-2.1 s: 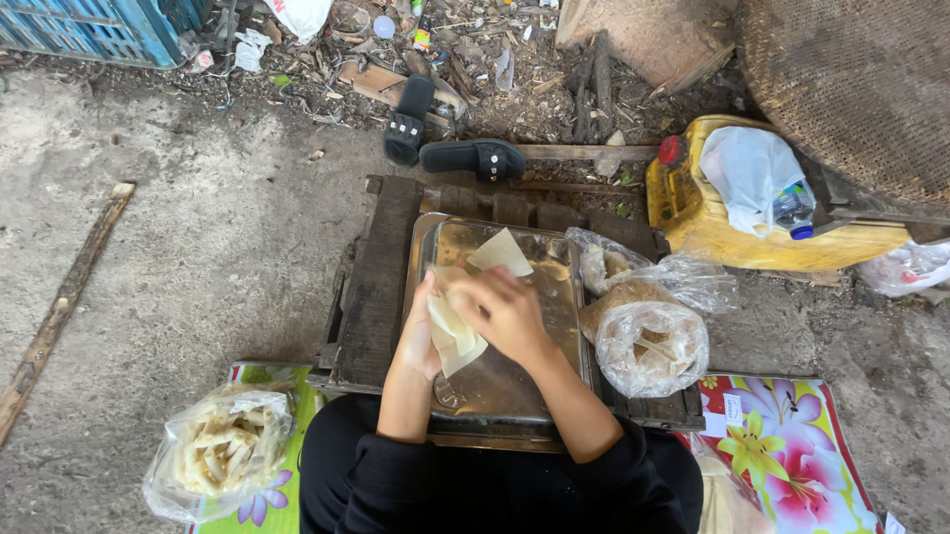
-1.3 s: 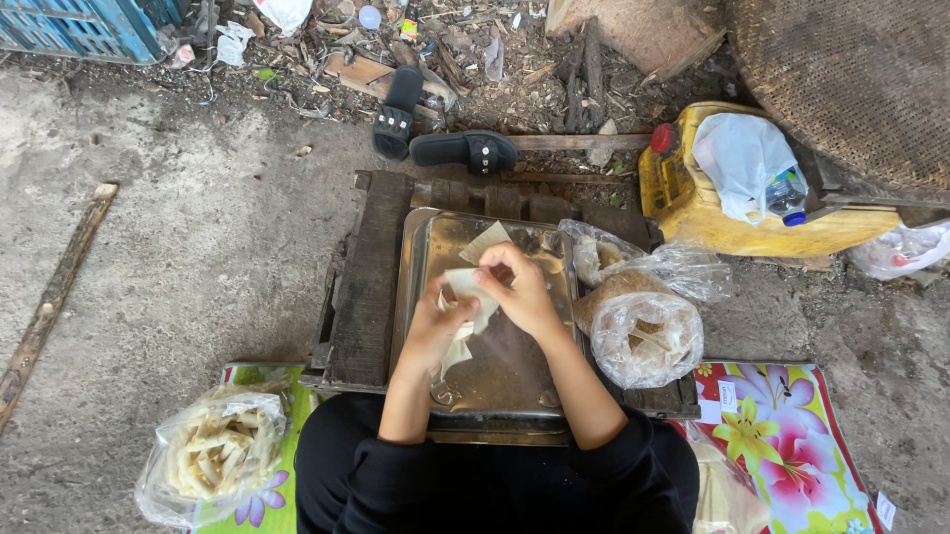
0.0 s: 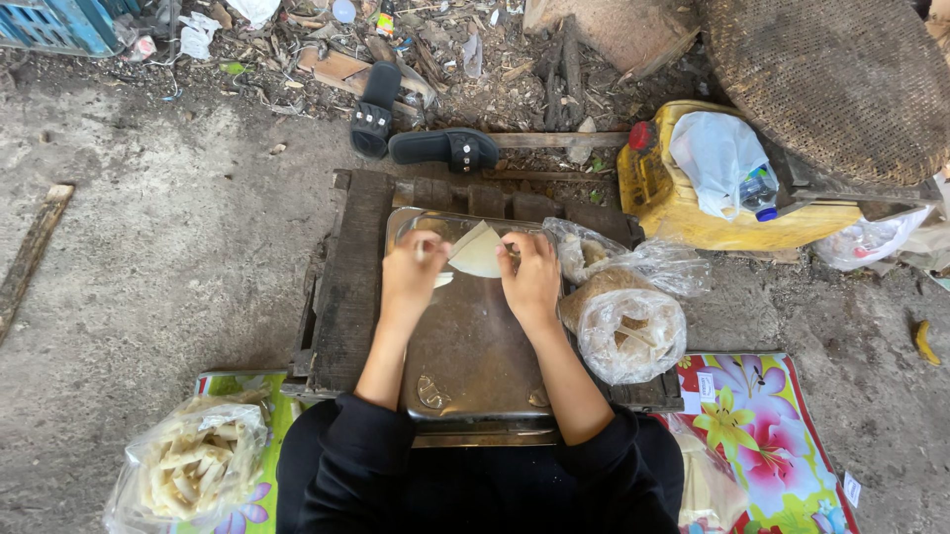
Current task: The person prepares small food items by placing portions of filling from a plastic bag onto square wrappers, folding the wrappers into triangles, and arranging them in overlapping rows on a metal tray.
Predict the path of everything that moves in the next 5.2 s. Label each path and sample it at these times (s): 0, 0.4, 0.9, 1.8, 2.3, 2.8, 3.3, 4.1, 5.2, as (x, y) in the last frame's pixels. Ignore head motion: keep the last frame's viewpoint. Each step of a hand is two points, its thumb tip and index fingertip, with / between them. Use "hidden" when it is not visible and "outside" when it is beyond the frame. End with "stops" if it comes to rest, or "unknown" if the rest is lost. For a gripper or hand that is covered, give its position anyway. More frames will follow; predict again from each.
stack of pale wrappers: (438, 277) (415, 304) (426, 305) (442, 312) (437, 294) hidden hidden hidden (456, 331)
pale triangular wrapper: hidden hidden hidden (454, 296) (484, 264) (483, 271) (483, 275) (479, 283) (481, 287)
left hand: (445, 250)/(438, 248) (425, 256)/(429, 253) (438, 262)/(442, 254) (432, 253)/(459, 246) (443, 259)/(446, 255) (455, 269)/(449, 256) (457, 272)/(449, 264) (450, 281)/(443, 266) (463, 279)/(472, 280)
right hand: (500, 250)/(507, 243) (484, 264)/(486, 254) (475, 273)/(475, 263) (471, 286)/(472, 271) (504, 264)/(509, 255) (504, 274)/(509, 265) (505, 274)/(506, 266) (501, 278)/(503, 272) (467, 334)/(472, 310)

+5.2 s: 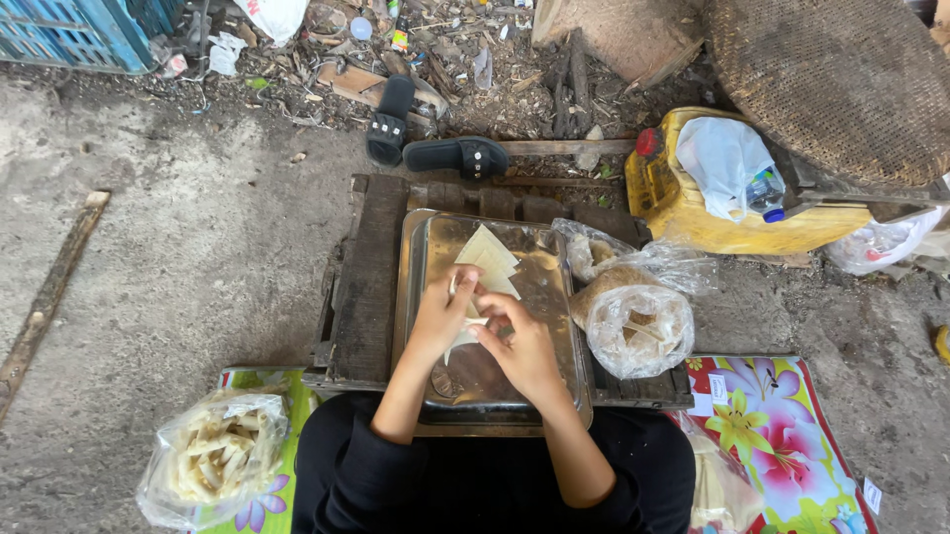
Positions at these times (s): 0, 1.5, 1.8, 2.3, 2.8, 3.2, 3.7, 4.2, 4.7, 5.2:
stack of pale wrappers: (465, 326) (470, 349) (467, 354) (447, 366) (443, 298) (425, 288) (453, 305) (461, 331) (463, 332) (470, 337)
pale triangular wrapper: hidden (493, 346) (496, 352) (499, 358) (491, 300) stops
left hand: (472, 276)/(481, 278) (502, 327)/(499, 310) (505, 332)/(506, 315) (508, 331)/(512, 327) (433, 281)/(430, 278) (412, 270)/(408, 267) (455, 291)/(460, 281) (462, 319)/(459, 302) (463, 308)/(455, 305) (473, 303)/(468, 295)
right hand: (475, 329)/(481, 306) (497, 347)/(499, 336) (513, 339)/(507, 338) (516, 343)/(508, 340) (498, 301)/(497, 303) (480, 336)/(485, 324) (473, 335)/(476, 313) (493, 338)/(496, 321) (506, 334)/(508, 323) (510, 295)/(517, 292)

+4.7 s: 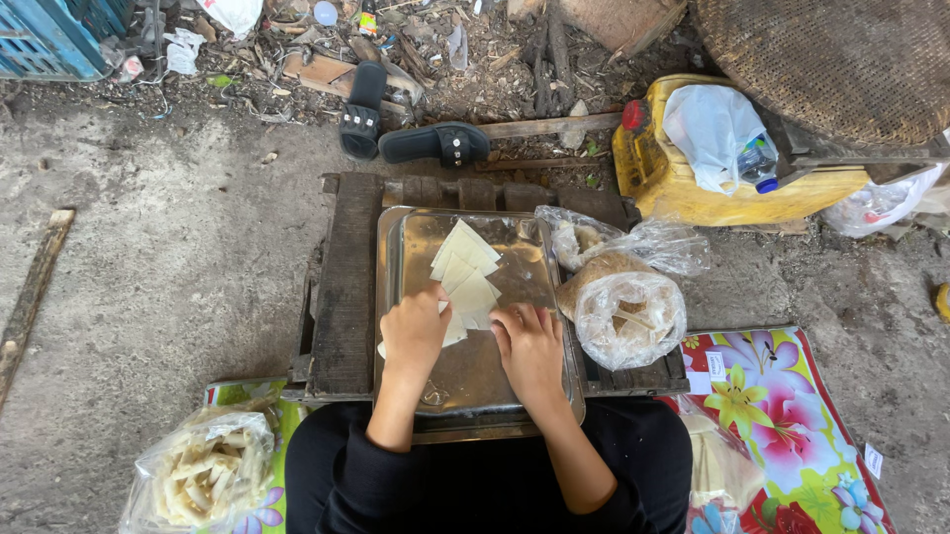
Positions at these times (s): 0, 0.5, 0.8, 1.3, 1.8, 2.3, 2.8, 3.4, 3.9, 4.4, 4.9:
stack of pale wrappers: (451, 329) (458, 334) (461, 333) (461, 328) (459, 330) (460, 330) (460, 355) (457, 358) (468, 343) (455, 346) (449, 351)
pale triangular wrapper: hidden hidden hidden hidden hidden hidden hidden (459, 382) (477, 369) (463, 367) (461, 366)
left hand: (450, 304)/(441, 302) (459, 299)/(454, 291) (457, 299)/(449, 295) (455, 303)/(446, 295) (454, 301)/(448, 293) (455, 296)/(442, 289) (454, 306)/(446, 302) (451, 332)/(447, 325) (473, 337)/(472, 320) (458, 346)/(462, 335) (469, 342)/(478, 327)
right hand: (495, 329)/(496, 317) (497, 288)/(504, 284) (498, 288)/(501, 287) (500, 288)/(505, 289) (503, 286)/(498, 281) (508, 300)/(507, 285) (476, 357)/(472, 328) (483, 360)/(488, 354) (488, 351)/(488, 343) (490, 346)/(506, 295) (480, 344)/(482, 330)

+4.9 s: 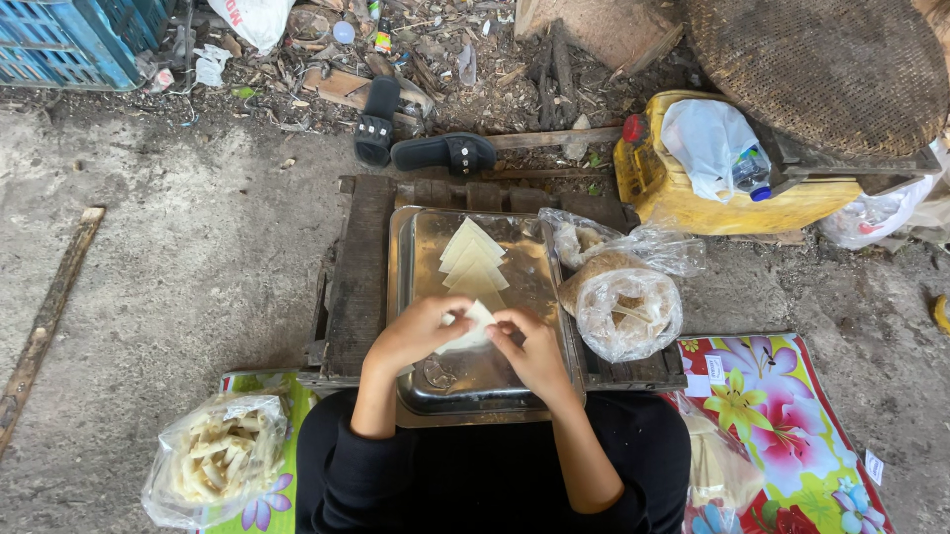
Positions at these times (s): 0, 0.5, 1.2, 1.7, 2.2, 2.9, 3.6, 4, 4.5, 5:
pale triangular wrapper: (471, 326) (470, 307) (487, 312) stops
pale triangular wrapper: hidden hidden (467, 333) (485, 342) (472, 338) (486, 329) (475, 327) (479, 335) stops
pale triangular wrapper: hidden (383, 362) (383, 362) (383, 362) (383, 362) (383, 362) (383, 362) (395, 362) (384, 367) (459, 378)
left hand: (476, 325)/(484, 313) (466, 297)/(461, 281) (452, 292)/(473, 289) (468, 333)/(467, 321) (459, 313)/(466, 305) (461, 315)/(478, 320) (467, 329)/(455, 309) (409, 346)/(388, 326) (387, 359)/(382, 347) (456, 362)/(472, 339)
right hand: (486, 330)/(488, 318) (488, 311)/(495, 301) (472, 343)/(478, 319) (505, 332)/(505, 322) (498, 369)/(487, 346) (503, 344)/(506, 329) (491, 347)/(493, 329) (493, 348)/(498, 336) (500, 346)/(508, 330) (471, 369)/(473, 356)

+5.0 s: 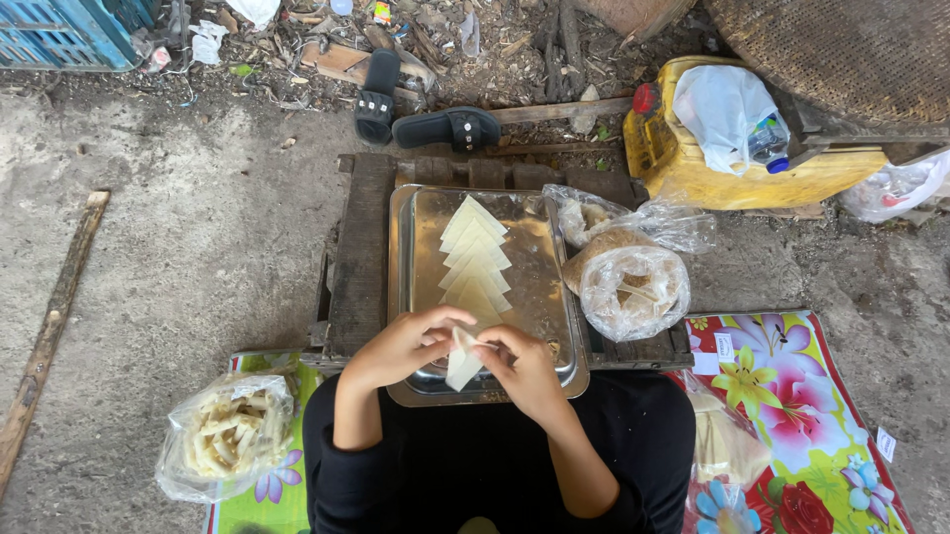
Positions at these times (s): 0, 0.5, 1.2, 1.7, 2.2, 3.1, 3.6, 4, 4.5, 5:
pale triangular wrapper: (462, 360) (485, 351) (480, 341) (481, 344) stops
left hand: (459, 345)/(474, 321) (478, 346)/(468, 346) (469, 342)/(467, 331) (467, 343)/(460, 325) (463, 344)/(453, 338) (464, 337)/(451, 336) (464, 327)/(448, 329) (467, 331)/(454, 301) (483, 363)/(446, 293) (483, 356)/(447, 292)
right hand: (474, 351)/(477, 338) (498, 331)/(497, 306) (510, 336)/(511, 321) (509, 351)/(514, 345) (599, 224)/(588, 219) (603, 221)/(589, 213) (607, 220)/(588, 219) (623, 213)/(604, 199) (524, 345)/(480, 326) (528, 339)/(484, 311)

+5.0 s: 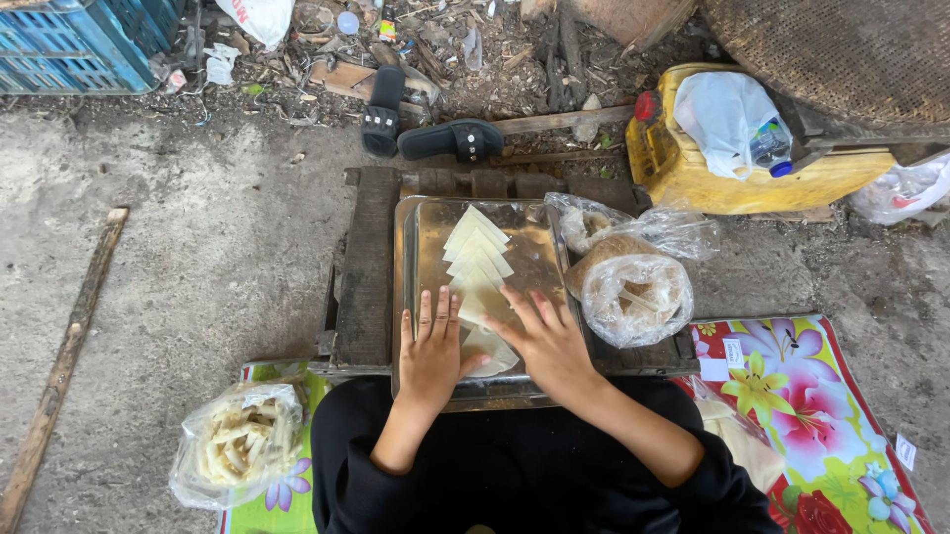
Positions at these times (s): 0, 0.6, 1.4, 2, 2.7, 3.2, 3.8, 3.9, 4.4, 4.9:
left hand: (489, 359)/(453, 296) (490, 360)/(468, 311) (488, 362)/(467, 321) (484, 361)/(464, 327) stops
right hand: (534, 341)/(490, 313) (533, 330)/(501, 300) (538, 335)/(500, 306) (528, 342)/(481, 319) (539, 360)/(484, 336) (528, 317)/(472, 297) (528, 296)/(472, 275) (529, 293)/(473, 270) (530, 278)/(478, 253) (529, 261)/(474, 239)

